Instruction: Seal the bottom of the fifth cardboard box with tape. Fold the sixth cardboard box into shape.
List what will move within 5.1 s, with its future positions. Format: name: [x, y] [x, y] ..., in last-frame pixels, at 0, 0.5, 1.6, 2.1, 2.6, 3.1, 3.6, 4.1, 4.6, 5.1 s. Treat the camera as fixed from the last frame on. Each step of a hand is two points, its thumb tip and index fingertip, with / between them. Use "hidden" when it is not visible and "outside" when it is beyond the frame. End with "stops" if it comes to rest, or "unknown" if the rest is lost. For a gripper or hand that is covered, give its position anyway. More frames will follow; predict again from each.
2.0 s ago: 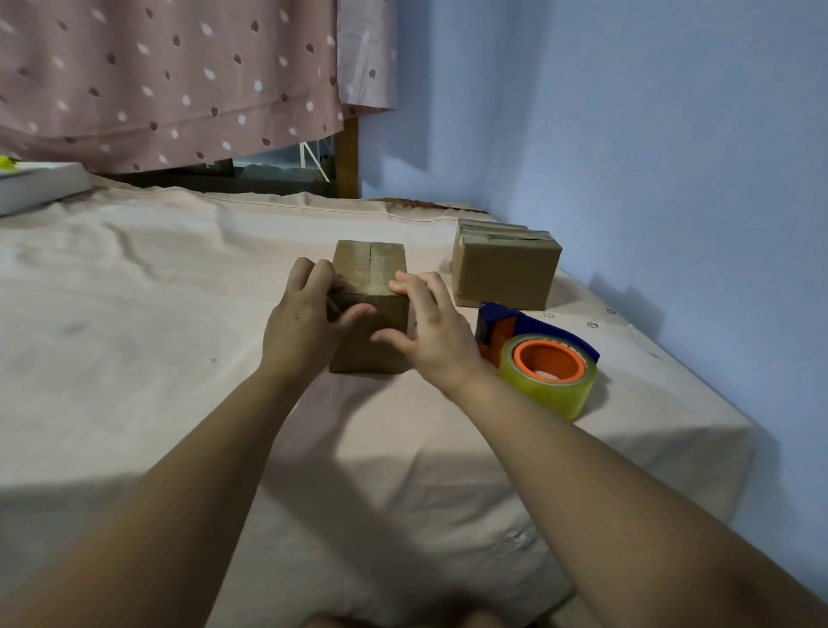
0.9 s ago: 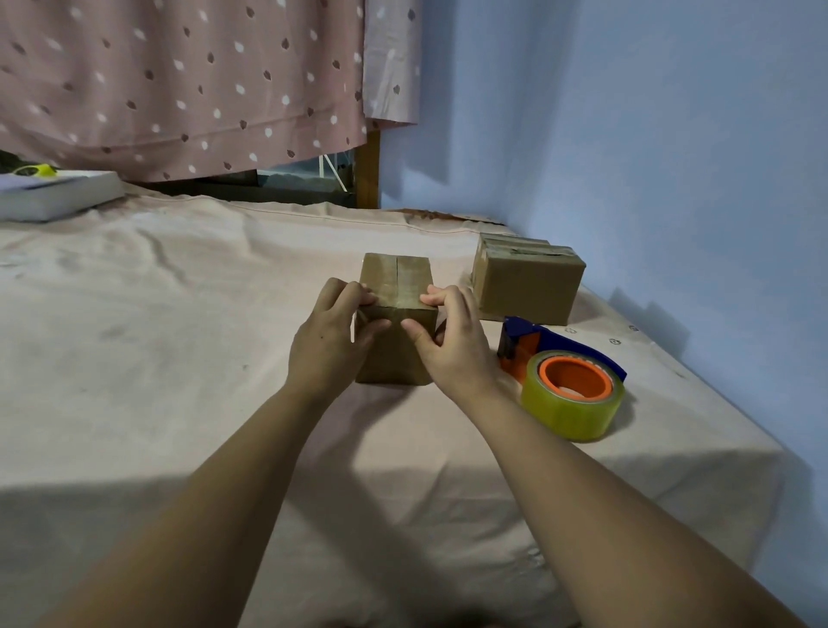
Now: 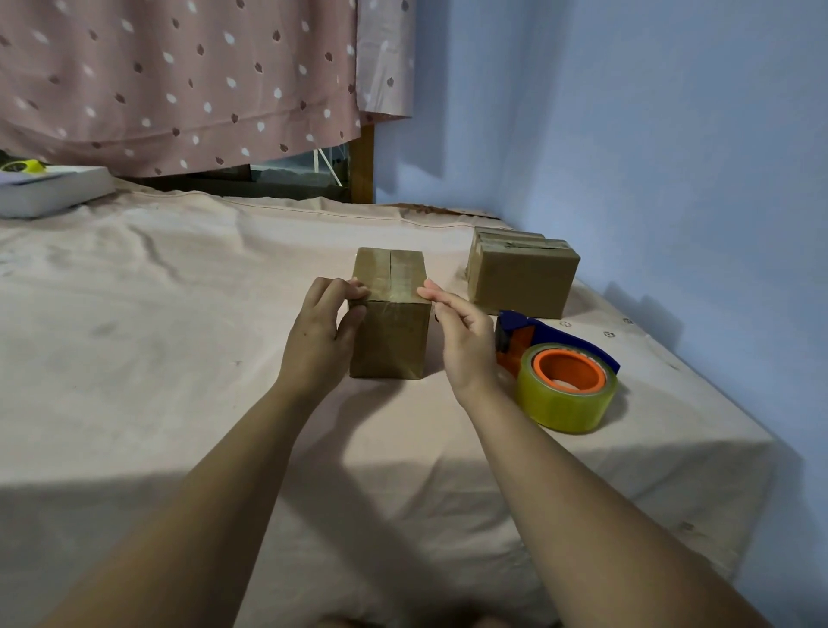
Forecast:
small brown cardboard box: [389, 313] [390, 311] [369, 311] [368, 317] [371, 318] [361, 310] [329, 261] [304, 262] [289, 247] [290, 244]
left hand: [353, 305]/[360, 294] [353, 301]/[362, 294] [312, 281]/[311, 258] [303, 296]/[317, 274] [305, 308]/[308, 294] [309, 308]/[300, 272] [279, 269]/[267, 219] [258, 285]/[228, 260] [262, 277]/[240, 261] [268, 292]/[268, 271]
right hand: [435, 300]/[418, 285] [436, 296]/[419, 275] [343, 313]/[388, 283] [408, 325]/[394, 271] [406, 331]/[400, 271] [391, 300]/[409, 244] [373, 274]/[393, 226] [339, 304]/[347, 280] [324, 301]/[330, 294] [332, 299]/[328, 282]

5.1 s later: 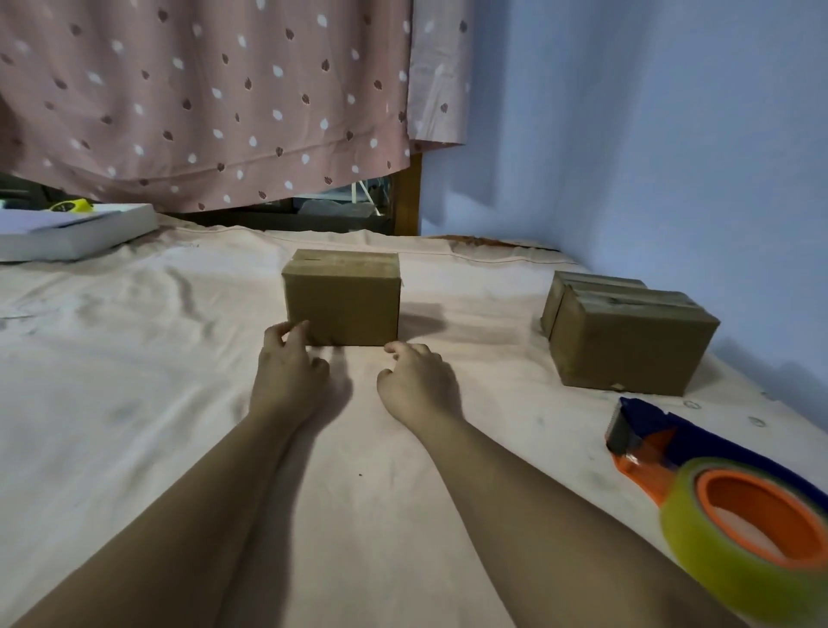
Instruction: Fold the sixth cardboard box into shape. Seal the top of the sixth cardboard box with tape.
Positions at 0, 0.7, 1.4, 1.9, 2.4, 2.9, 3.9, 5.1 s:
small brown cardboard box: [630, 341] [621, 342] [640, 306] [504, 332] [465, 416] [467, 421] [547, 433] [585, 484]
blue and orange tape dispenser with yellowish tape roll: [731, 508] [731, 508] [731, 508] [731, 508] [731, 508] [731, 508] [715, 507] [724, 421]
left hand: [315, 359]/[314, 332] [565, 327]/[542, 305] [611, 256]/[590, 243] [470, 276]/[423, 247] [395, 369]/[393, 341] [400, 366]/[394, 342] [561, 415]/[505, 379] [662, 367]/[617, 338]
right hand: [391, 370]/[385, 344] [659, 319]/[695, 288] [734, 261]/[732, 280] [588, 289]/[564, 293] [559, 361]/[531, 391] [560, 355]/[542, 400] [702, 455]/[690, 412] [740, 410]/[737, 328]

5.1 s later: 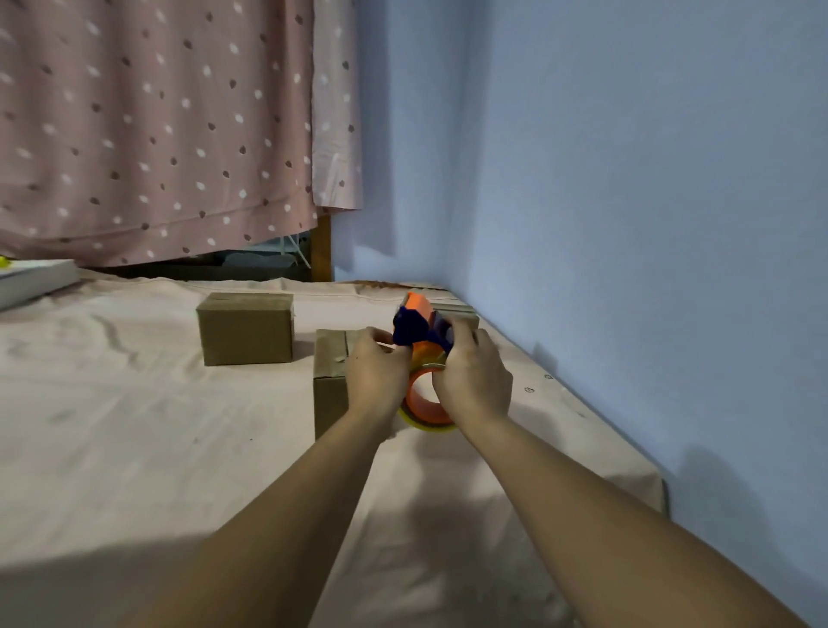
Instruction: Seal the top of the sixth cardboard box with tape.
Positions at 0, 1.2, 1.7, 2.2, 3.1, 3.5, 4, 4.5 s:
blue and orange tape dispenser with yellowish tape roll: [428, 363] [401, 341] [406, 330] [405, 348] [407, 365] [407, 368] [409, 372] [413, 382]
left hand: [405, 340]/[390, 329] [321, 341]/[338, 352] [300, 348]/[315, 361] [288, 373]/[308, 383] [297, 379]/[313, 393] [315, 350]/[308, 370] [296, 370]/[303, 379] [305, 372]/[318, 391]
right hand: [450, 361]/[448, 319] [417, 334]/[404, 287] [432, 330]/[415, 279] [428, 339]/[406, 286] [435, 368]/[419, 315] [434, 370]/[418, 318] [431, 377]/[426, 325] [432, 389]/[432, 340]

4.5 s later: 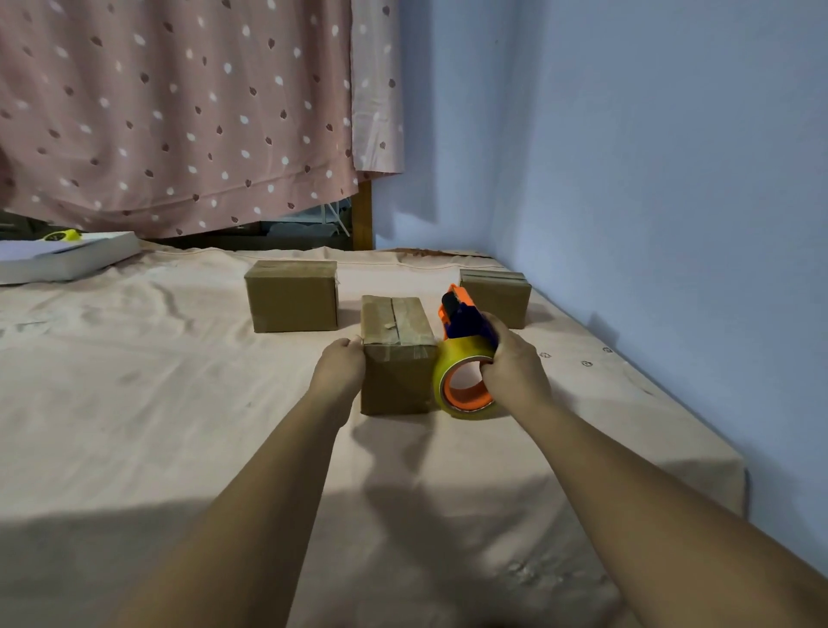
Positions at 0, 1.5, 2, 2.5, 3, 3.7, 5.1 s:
blue and orange tape dispenser with yellowish tape roll: [466, 352] [469, 356] [475, 346] [486, 342] [504, 366] [487, 366] [494, 272]
left hand: [352, 340]/[365, 359] [412, 363]/[411, 323] [412, 355]/[409, 332] [405, 362]/[403, 338] [410, 355]/[410, 330] [410, 391]/[434, 349] [458, 304]/[492, 332]
right hand: [484, 359]/[483, 307] [484, 379]/[498, 330] [499, 362]/[499, 319] [509, 348]/[497, 294] [523, 358]/[490, 307] [489, 343]/[477, 334] [511, 264]/[475, 209]

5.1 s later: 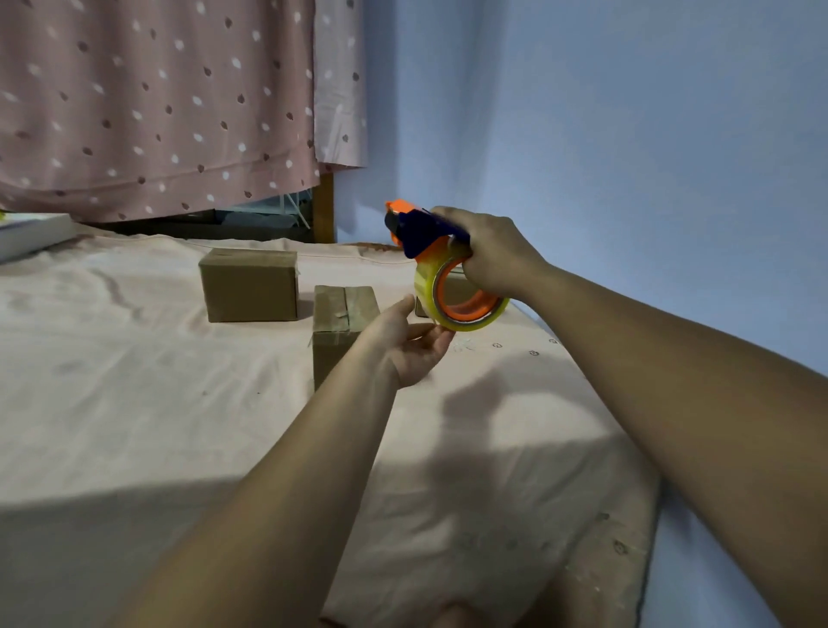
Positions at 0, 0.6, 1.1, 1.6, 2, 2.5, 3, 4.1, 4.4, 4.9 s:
blue and orange tape dispenser with yellowish tape roll: [449, 264] [435, 266] [430, 271] [437, 275] [446, 266] [446, 280] [451, 281] [500, 296] [497, 300] [468, 305]
left hand: [415, 293]/[446, 320] [423, 307]/[428, 306] [422, 323]/[420, 316] [417, 319]/[421, 311] [419, 308]/[428, 304] [407, 315]/[424, 319] [394, 317]/[402, 310] [330, 280]/[327, 288] [322, 267]/[312, 276] [314, 240]/[313, 241]
right hand: [464, 257]/[432, 204] [452, 261]/[420, 206] [461, 261]/[422, 211] [462, 269]/[433, 214] [474, 266]/[454, 209] [473, 281]/[455, 226] [479, 280]/[457, 225] [521, 290]/[507, 248] [515, 305]/[510, 257] [464, 323]/[465, 262]

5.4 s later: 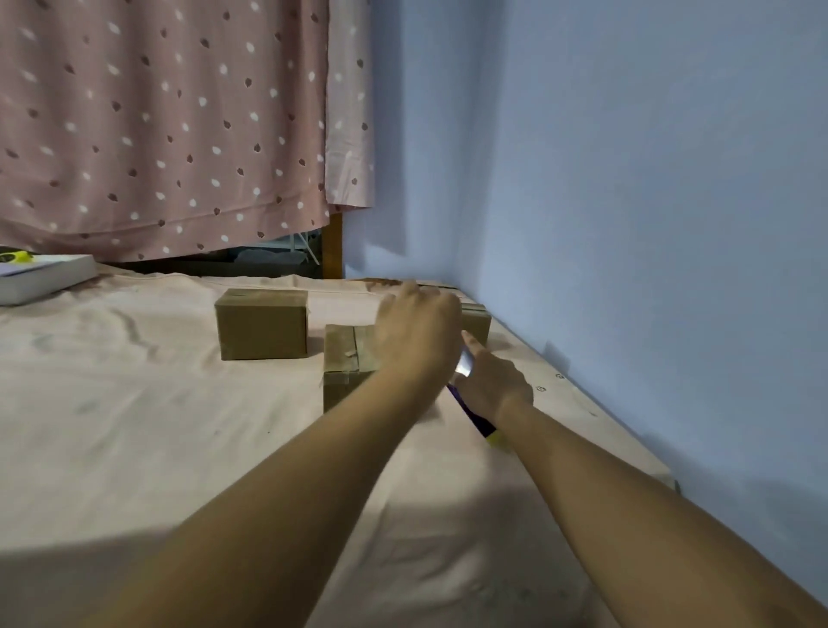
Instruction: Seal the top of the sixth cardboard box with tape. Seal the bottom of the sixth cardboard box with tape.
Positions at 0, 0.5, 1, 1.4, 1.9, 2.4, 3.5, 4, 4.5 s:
small brown cardboard box: [352, 369] [352, 369] [352, 369] [352, 369] [352, 369] [352, 369] [352, 369] [362, 377] [366, 382]
blue and orange tape dispenser with yellowish tape roll: [474, 408] [469, 371] [449, 384] [445, 392] [451, 381] [457, 383] [460, 395] stops
left hand: [442, 318]/[445, 311] [472, 431]/[473, 419] [482, 449]/[481, 438] [459, 430]/[453, 419] [443, 413]/[456, 406] [304, 376]/[298, 362] [322, 417]/[312, 378] [334, 414]/[316, 370] [343, 411]/[328, 367]
right hand: [453, 369]/[464, 327] [471, 371]/[464, 337] [467, 370]/[449, 373] [427, 376]/[437, 385] [454, 372]/[452, 352] [446, 390]/[434, 368] [419, 378]/[412, 354] [384, 416]/[391, 375] [387, 419]/[405, 360]

